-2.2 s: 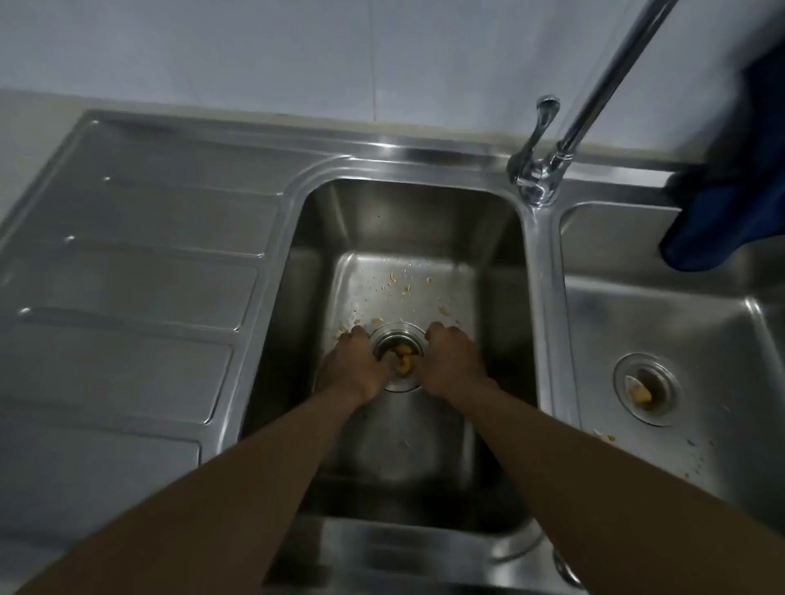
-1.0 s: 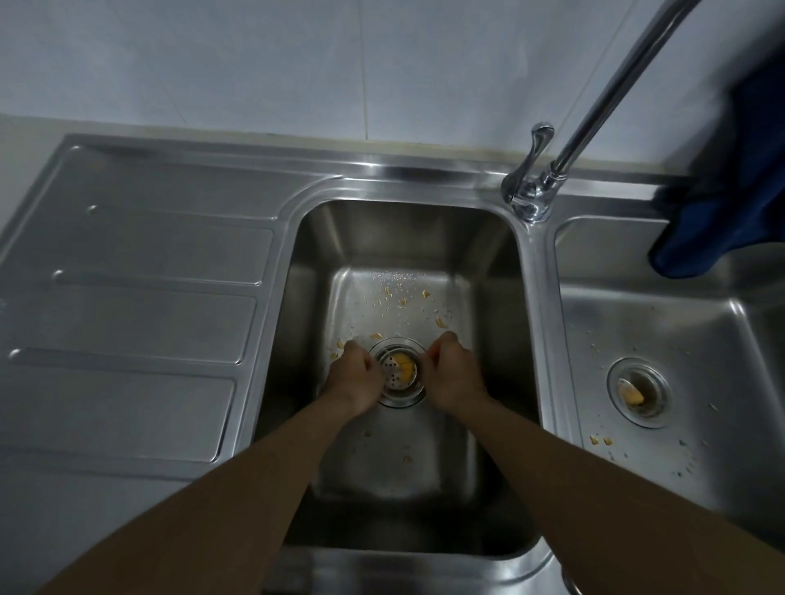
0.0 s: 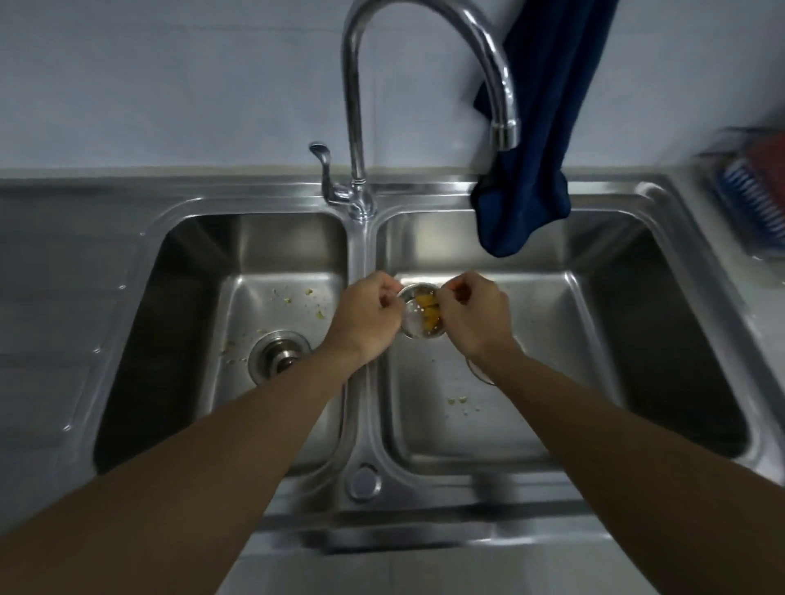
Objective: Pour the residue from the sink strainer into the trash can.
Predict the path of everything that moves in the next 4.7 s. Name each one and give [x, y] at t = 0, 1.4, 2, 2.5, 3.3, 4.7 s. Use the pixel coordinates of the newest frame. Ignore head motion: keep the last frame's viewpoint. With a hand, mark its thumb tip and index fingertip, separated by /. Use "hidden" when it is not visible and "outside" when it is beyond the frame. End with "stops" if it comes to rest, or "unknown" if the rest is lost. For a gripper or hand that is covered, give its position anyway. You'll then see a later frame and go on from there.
perforated metal sink strainer: [421, 312] [477, 423] stops
perforated metal sink strainer: [493, 357] [493, 357] [497, 358] [502, 353] [515, 360] [532, 425]
left hand: [394, 299]/[404, 295] [479, 357]/[473, 356] [484, 351]/[472, 358] [478, 348]/[476, 351] [496, 358]/[493, 357] [531, 397]/[524, 389]
right hand: [446, 288]/[444, 294] [515, 364]/[521, 359] [519, 357]/[521, 355] [523, 346]/[527, 350] [538, 367]/[534, 375] [556, 410]/[555, 397]

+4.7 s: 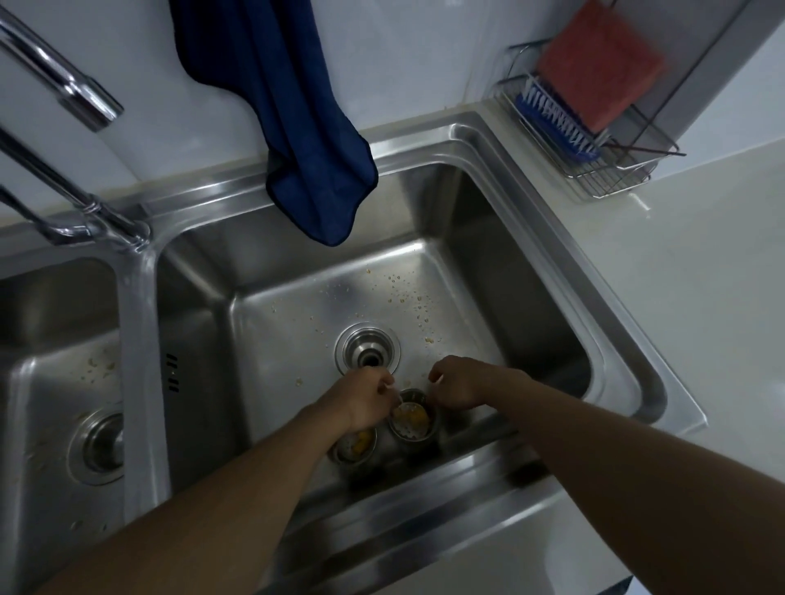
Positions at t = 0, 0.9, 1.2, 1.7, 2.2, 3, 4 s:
perforated metal sink strainer: [355, 443] [355, 443] [355, 443] [355, 443] [355, 443] [355, 443] [349, 388]
thin red stick: [644, 150] [644, 150] [644, 150] hidden hidden [500, 232] [381, 319]
left hand: [397, 390]/[395, 382] [493, 240]/[482, 230] [539, 211]/[508, 189] [552, 205]/[507, 171] [553, 205]/[508, 172] [422, 307]/[421, 289] [330, 380]/[333, 397]
right hand: [427, 395]/[432, 377] [531, 256]/[527, 220] [595, 201]/[587, 181] [638, 135]/[637, 144] [646, 152]/[649, 147] [518, 258]/[513, 266] [387, 336]/[399, 352]

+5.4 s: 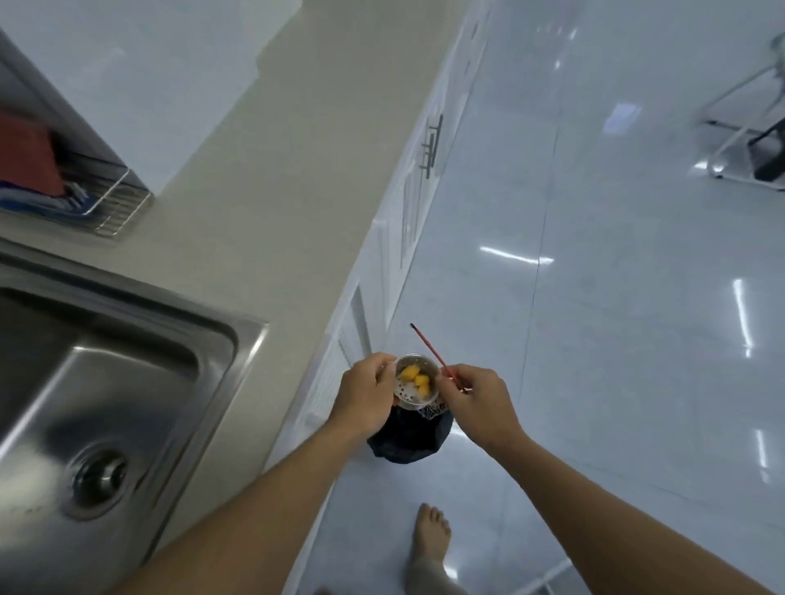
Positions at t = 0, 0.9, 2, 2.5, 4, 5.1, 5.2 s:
perforated metal sink strainer: [415, 382] [419, 410] [418, 412] [421, 404] [420, 390] [415, 376] [417, 370]
thin red stick: [435, 355] [432, 393] [428, 403] hidden hidden [433, 402] [437, 398]
left hand: [390, 360]/[401, 369] [400, 405]/[398, 393] [393, 421]/[398, 425] [405, 407]/[402, 409] [400, 397]/[399, 401] [396, 374]/[396, 384] [395, 369]/[394, 376]
right hand: [440, 376]/[435, 389] [432, 411]/[433, 402] [428, 406]/[428, 428] [436, 412]/[444, 416] [443, 407]/[446, 412] [443, 408]/[442, 418] [449, 406]/[447, 418]

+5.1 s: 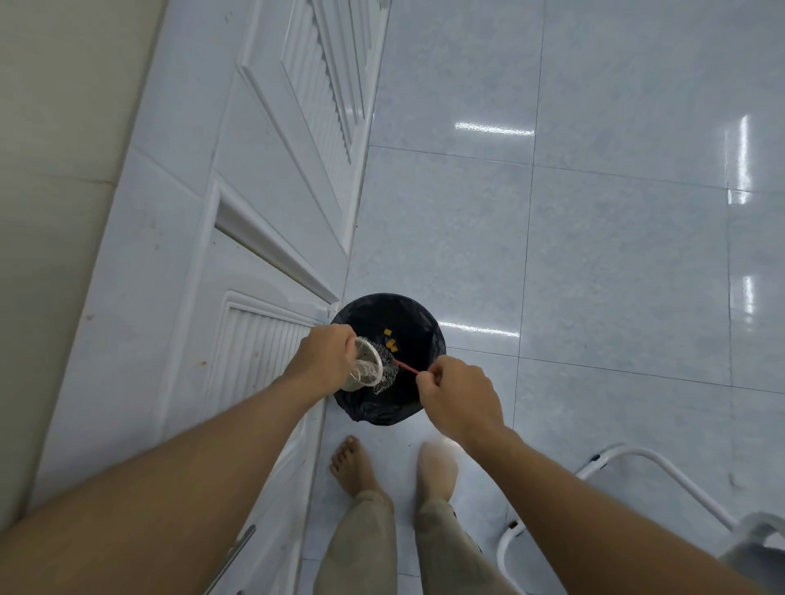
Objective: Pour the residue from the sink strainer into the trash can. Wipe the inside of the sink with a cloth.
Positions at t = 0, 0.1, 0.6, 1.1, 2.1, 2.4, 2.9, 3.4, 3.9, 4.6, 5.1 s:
thin red stick: [410, 368] [415, 362] [463, 236] outside outside outside outside outside outside hidden outside
left hand: [350, 333]/[353, 345] [346, 327]/[348, 334] [347, 260]/[354, 259] outside outside outside outside outside outside unknown
right hand: [426, 375]/[427, 389] [436, 373]/[434, 389] [426, 275]/[430, 274] [32, 58]/[38, 103] outside outside outside outside outside outside [116, 130]/[141, 141]

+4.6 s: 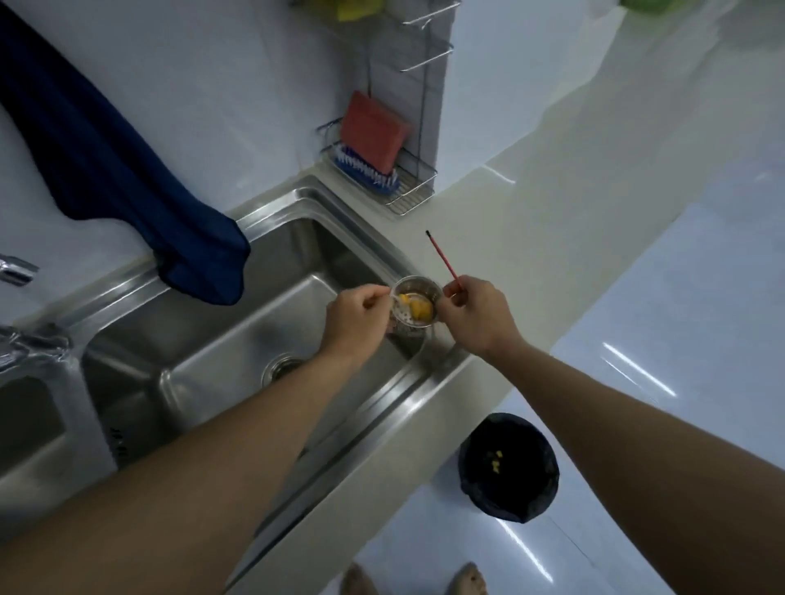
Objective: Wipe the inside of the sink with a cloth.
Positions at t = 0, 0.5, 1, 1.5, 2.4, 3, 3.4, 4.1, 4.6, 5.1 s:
perforated metal sink strainer: [415, 303] [645, 344] [629, 439] [560, 477] [538, 484] stops
thin red stick: [444, 260] [688, 310] [663, 424] [578, 472] [561, 487] [559, 494] [549, 493] [544, 497] [551, 493] [563, 486]
left hand: [387, 293]/[396, 297] [601, 327]/[605, 328] [599, 413]/[605, 423] [538, 454]/[543, 467] [528, 466]/[530, 474] [528, 468]/[531, 478] [529, 464]/[533, 471] [530, 466]/[535, 473] [523, 465]/[532, 472] [523, 468]/[529, 478]
right hand: [440, 300]/[442, 304] [658, 348]/[661, 353] [645, 443]/[637, 450] [590, 472]/[586, 513] [577, 499]/[565, 503] [574, 500]/[564, 508] [563, 498]/[549, 502] [556, 499]/[542, 496] [564, 496]/[555, 503] [578, 497]/[565, 499]

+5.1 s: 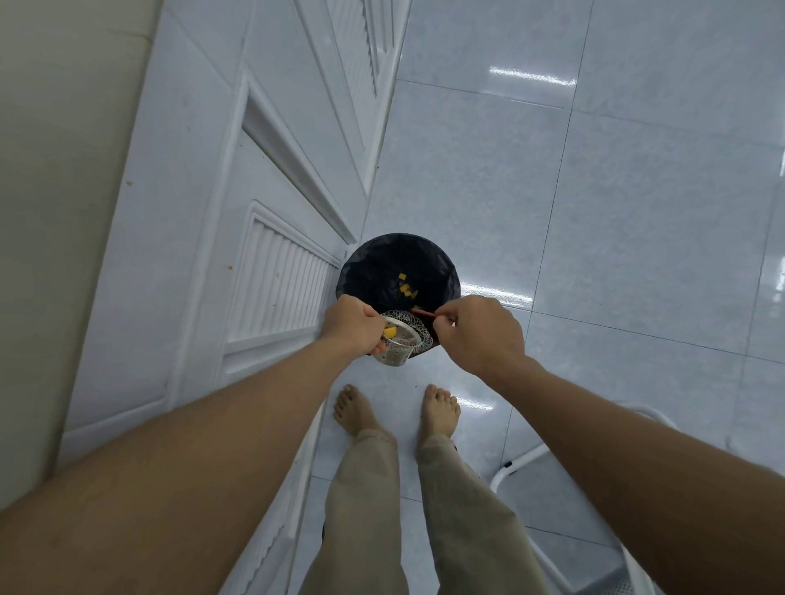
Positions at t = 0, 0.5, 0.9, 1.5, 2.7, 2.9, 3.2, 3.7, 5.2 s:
perforated metal sink strainer: [395, 341] [398, 341] [397, 342] [398, 341] hidden hidden hidden outside outside
thin red stick: [426, 313] [412, 325] [412, 329] [414, 337] hidden hidden hidden outside hidden
left hand: [376, 320]/[386, 329] [380, 320]/[387, 331] [378, 320]/[387, 328] [373, 319]/[387, 328] outside unknown
right hand: [446, 315]/[436, 323] [430, 324]/[420, 335] [417, 334]/[417, 345] [431, 332]/[422, 340] outside unknown

